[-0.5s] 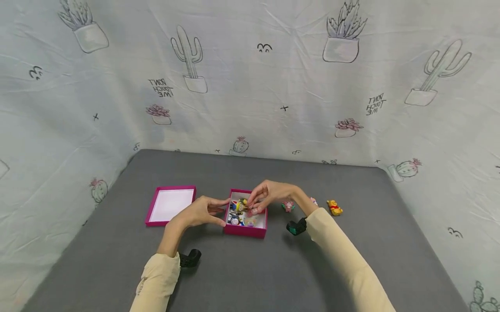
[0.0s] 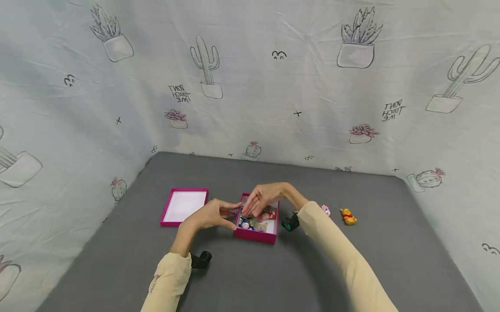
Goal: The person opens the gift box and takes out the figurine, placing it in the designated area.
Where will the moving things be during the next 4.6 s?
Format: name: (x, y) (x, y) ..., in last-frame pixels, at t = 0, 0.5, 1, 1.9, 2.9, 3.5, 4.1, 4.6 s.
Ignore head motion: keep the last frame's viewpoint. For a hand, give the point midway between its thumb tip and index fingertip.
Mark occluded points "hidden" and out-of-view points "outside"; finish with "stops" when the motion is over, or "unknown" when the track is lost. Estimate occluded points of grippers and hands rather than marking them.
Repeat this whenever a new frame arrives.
white and blue figurine with black ears: (245, 224) (245, 224) (244, 225) (247, 223) (251, 219) (260, 210) (263, 214) (268, 210)
right hand: (246, 216) (240, 228) (244, 222) (243, 229) (248, 222) (255, 212) stops

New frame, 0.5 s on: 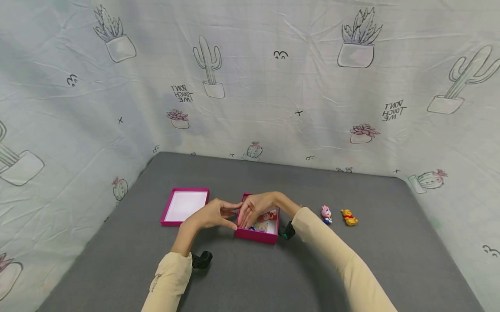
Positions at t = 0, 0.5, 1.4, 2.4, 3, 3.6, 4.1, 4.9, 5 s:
white and blue figurine with black ears: (247, 223) (245, 224) (248, 222) (253, 218) (262, 209) (265, 213) (269, 209) (287, 213) (292, 214)
right hand: (241, 227) (246, 221) (245, 228) (250, 221) (257, 211) (257, 213) (260, 210) (278, 214) (282, 216)

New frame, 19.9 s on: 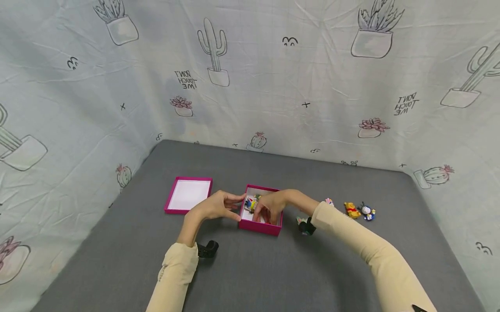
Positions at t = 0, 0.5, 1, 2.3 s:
right hand: (261, 228) (258, 225) (260, 227) (260, 209)

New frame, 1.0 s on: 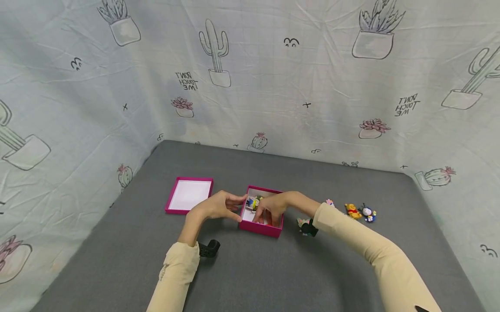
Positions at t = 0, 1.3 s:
pink and red pig figurine: (264, 219) (266, 207)
right hand: (261, 228) (261, 210)

